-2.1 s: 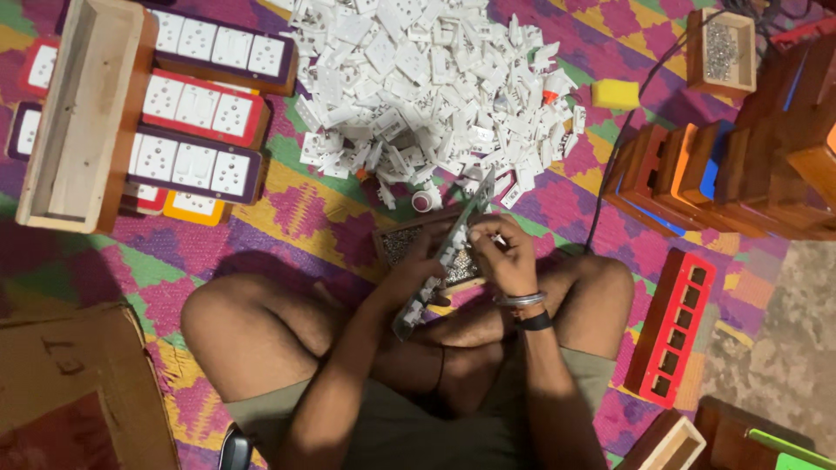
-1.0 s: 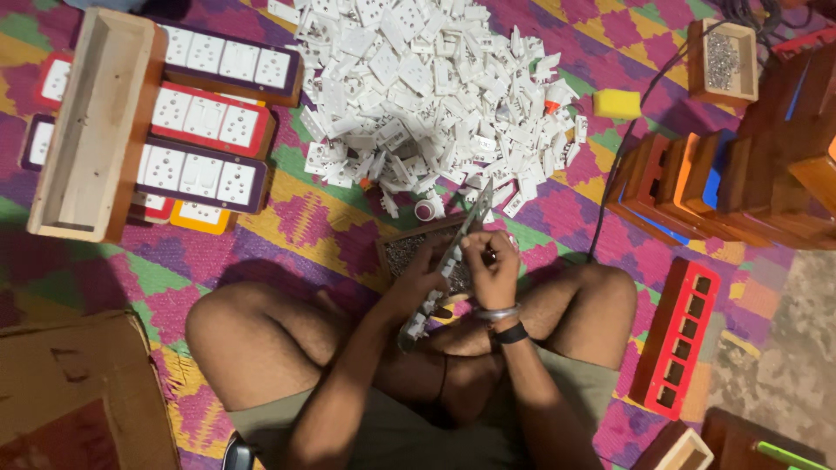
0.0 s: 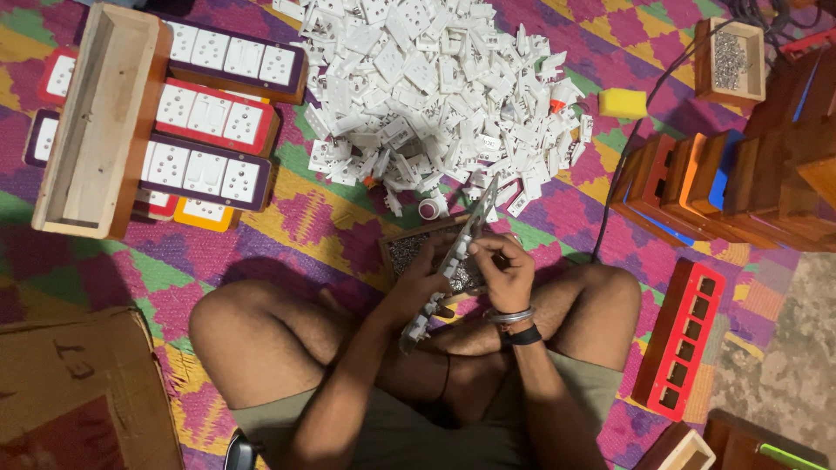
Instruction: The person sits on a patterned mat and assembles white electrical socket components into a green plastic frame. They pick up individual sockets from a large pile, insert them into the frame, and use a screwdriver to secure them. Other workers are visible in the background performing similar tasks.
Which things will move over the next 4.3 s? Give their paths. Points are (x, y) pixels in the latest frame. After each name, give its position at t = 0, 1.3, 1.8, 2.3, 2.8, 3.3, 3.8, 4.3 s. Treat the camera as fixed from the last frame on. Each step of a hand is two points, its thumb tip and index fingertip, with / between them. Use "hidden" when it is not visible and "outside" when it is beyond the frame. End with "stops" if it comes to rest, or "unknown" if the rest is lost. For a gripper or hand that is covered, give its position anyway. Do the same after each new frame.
green plastic switchboard frame: (449, 261) (451, 262) (454, 261) (460, 262) (430, 244) (448, 260) (449, 263) (455, 263)
left hand: (450, 285)/(456, 237) (451, 286)/(458, 239) (451, 290)/(458, 243) (452, 293)/(465, 240) (431, 266)/(433, 214) (444, 283)/(454, 236) (448, 287)/(459, 239) (448, 290)/(458, 243)
right hand: (473, 248)/(476, 242) (470, 247)/(473, 240) (477, 239)/(475, 239) (498, 238)/(487, 240) (454, 273)/(455, 268) (482, 244)/(479, 239) (473, 247)/(470, 244) (471, 247)/(472, 241)

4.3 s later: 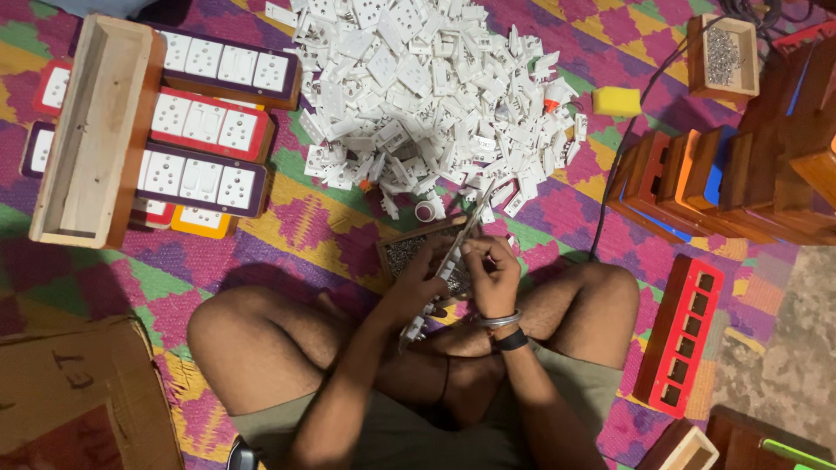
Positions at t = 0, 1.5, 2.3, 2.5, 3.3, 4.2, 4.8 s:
left hand: (445, 292)/(454, 244) (449, 295)/(460, 248) (453, 294)/(459, 249) (454, 291)/(459, 249) (458, 298)/(457, 257) (464, 293)/(465, 246) (458, 284)/(464, 242)
right hand: (467, 247)/(468, 242) (478, 240)/(490, 247) (468, 248)/(470, 246) (467, 251)/(470, 247) (490, 239)/(479, 243) (481, 243)/(483, 242) (472, 251)/(476, 242)

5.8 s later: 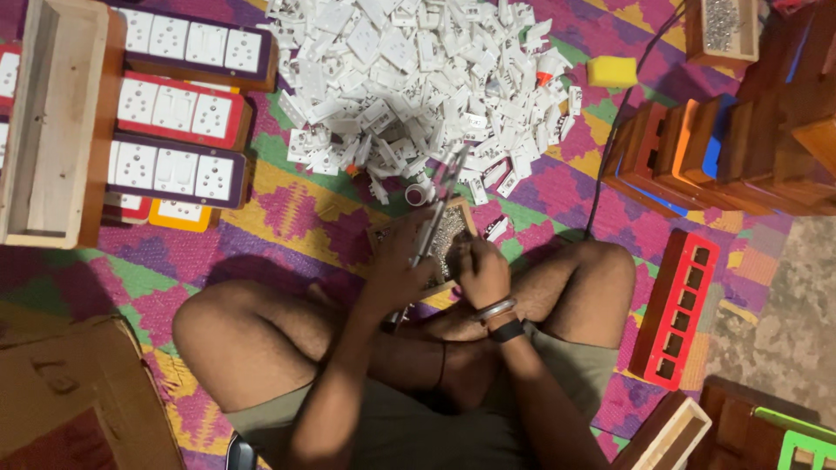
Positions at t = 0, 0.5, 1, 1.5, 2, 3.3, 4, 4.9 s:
green plastic switchboard frame: (428, 235) (426, 232) (443, 244) (445, 247) (443, 249) (450, 252) (452, 249) (338, 191)
left hand: (429, 263)/(430, 213) (412, 260)/(425, 211) (438, 273)/(446, 221) (440, 276)/(451, 224) (439, 275)/(451, 223) (445, 278)/(453, 229) (446, 281)/(459, 232) (360, 219)/(306, 170)
right hand: (465, 249)/(466, 246) (449, 263)/(448, 253) (476, 231)/(475, 226) (468, 231)/(468, 226) (464, 231)/(466, 226) (472, 227)/(486, 227) (473, 230)/(489, 233) (458, 189)/(464, 173)

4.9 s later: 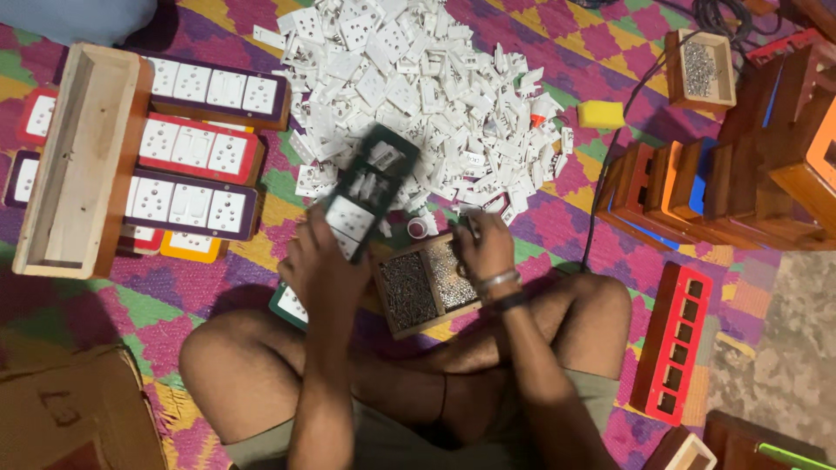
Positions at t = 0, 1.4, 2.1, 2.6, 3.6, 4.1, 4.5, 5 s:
green plastic switchboard frame: (345, 226) (411, 268) (417, 269) (358, 234) (373, 246) (410, 270) (400, 263) (389, 253)
small white switch module: (472, 227) (464, 243) (460, 247) (377, 202) (400, 215) (452, 253) (439, 243) (422, 228)
small white switch module: hidden hidden hidden hidden (472, 204) (467, 245) (451, 238) (435, 219)
left hand: (365, 253)/(316, 206) (408, 290)/(405, 228) (410, 286)/(409, 228) (379, 256)/(333, 208) (386, 278)/(351, 212) (407, 299)/(410, 230) (403, 294)/(393, 228) (391, 277)/(376, 219)
right hand: (459, 225)/(465, 209) (479, 240)/(479, 243) (454, 257)/(471, 241) (462, 208)/(466, 201) (479, 202)/(476, 193) (473, 224)/(464, 208) (472, 247)/(469, 233) (415, 299)/(416, 294)

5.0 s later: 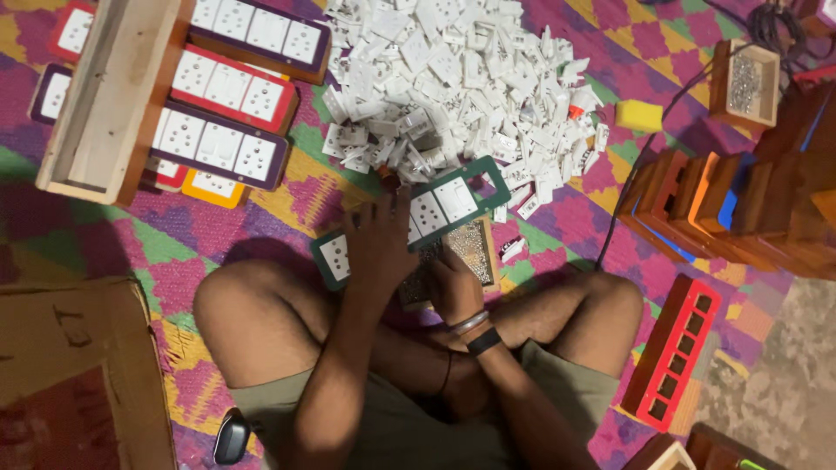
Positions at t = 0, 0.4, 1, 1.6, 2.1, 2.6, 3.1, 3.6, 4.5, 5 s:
green plastic switchboard frame: (411, 223) (413, 230) (419, 237) (426, 241) (428, 243) (428, 246) (430, 249) (433, 246) stops
small white switch module: (448, 202) (452, 210) (462, 219) (466, 224) (468, 225) (466, 226) (470, 232) stops
small white switch module: (462, 196) (466, 204) (475, 214) (481, 219) (482, 219) (481, 220) (484, 227) stops
left hand: (410, 248)/(403, 187) (411, 250)/(409, 189) (411, 257)/(418, 197) (425, 266)/(427, 204) (431, 270)/(427, 207) (428, 268)/(426, 206) (443, 273)/(440, 210) stops
right hand: (429, 273)/(431, 268) (432, 277)/(435, 269) (500, 244)/(492, 232) (494, 231)/(501, 232) (498, 232)/(495, 236) (497, 232)/(488, 237) (498, 236)/(494, 242) (514, 238)/(503, 249) (498, 247)/(501, 242) (511, 247)/(513, 242)

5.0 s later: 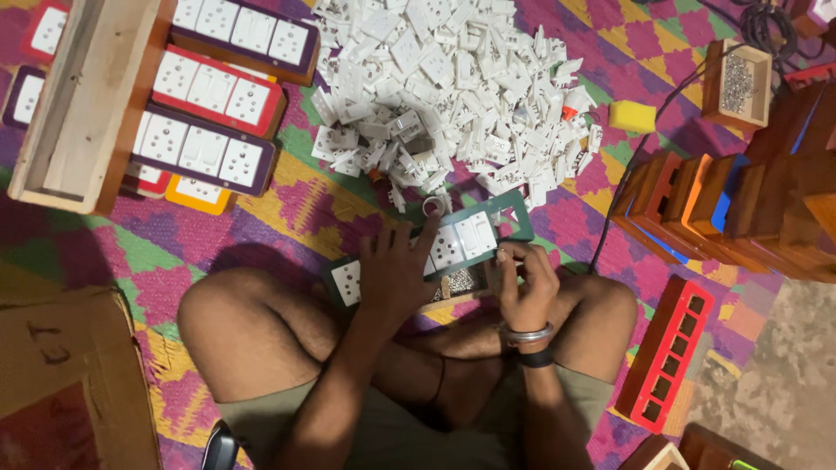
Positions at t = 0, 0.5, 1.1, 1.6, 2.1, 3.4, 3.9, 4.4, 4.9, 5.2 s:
green plastic switchboard frame: (428, 251) (428, 254) (431, 255) (429, 254) (428, 253) (410, 242) (400, 234) (401, 241) (410, 248) (416, 252)
small white switch module: (468, 238) (469, 240) (471, 242) (470, 241) (469, 237) (449, 220) (436, 209) (440, 217) (451, 228) (457, 233)
small white switch module: (482, 232) (483, 235) (485, 237) (484, 236) (482, 230) (462, 213) (449, 201) (453, 210) (465, 222) (471, 228)
left hand: (438, 281)/(434, 214) (440, 280)/(438, 214) (444, 278)/(444, 216) (440, 281)/(441, 218) (438, 283)/(435, 217) (431, 257)/(415, 199) (418, 257)/(400, 193) (420, 260)/(405, 198) (417, 271)/(420, 207) (427, 275)/(426, 210)
right hand: (504, 255)/(506, 249) (495, 259)/(499, 247) (494, 255)/(498, 249) (490, 257)/(493, 253) (505, 243)/(501, 257) (467, 254)/(468, 253) (422, 283)/(422, 272) (434, 283)/(427, 275) (478, 251)/(477, 245) (475, 253)/(471, 247)

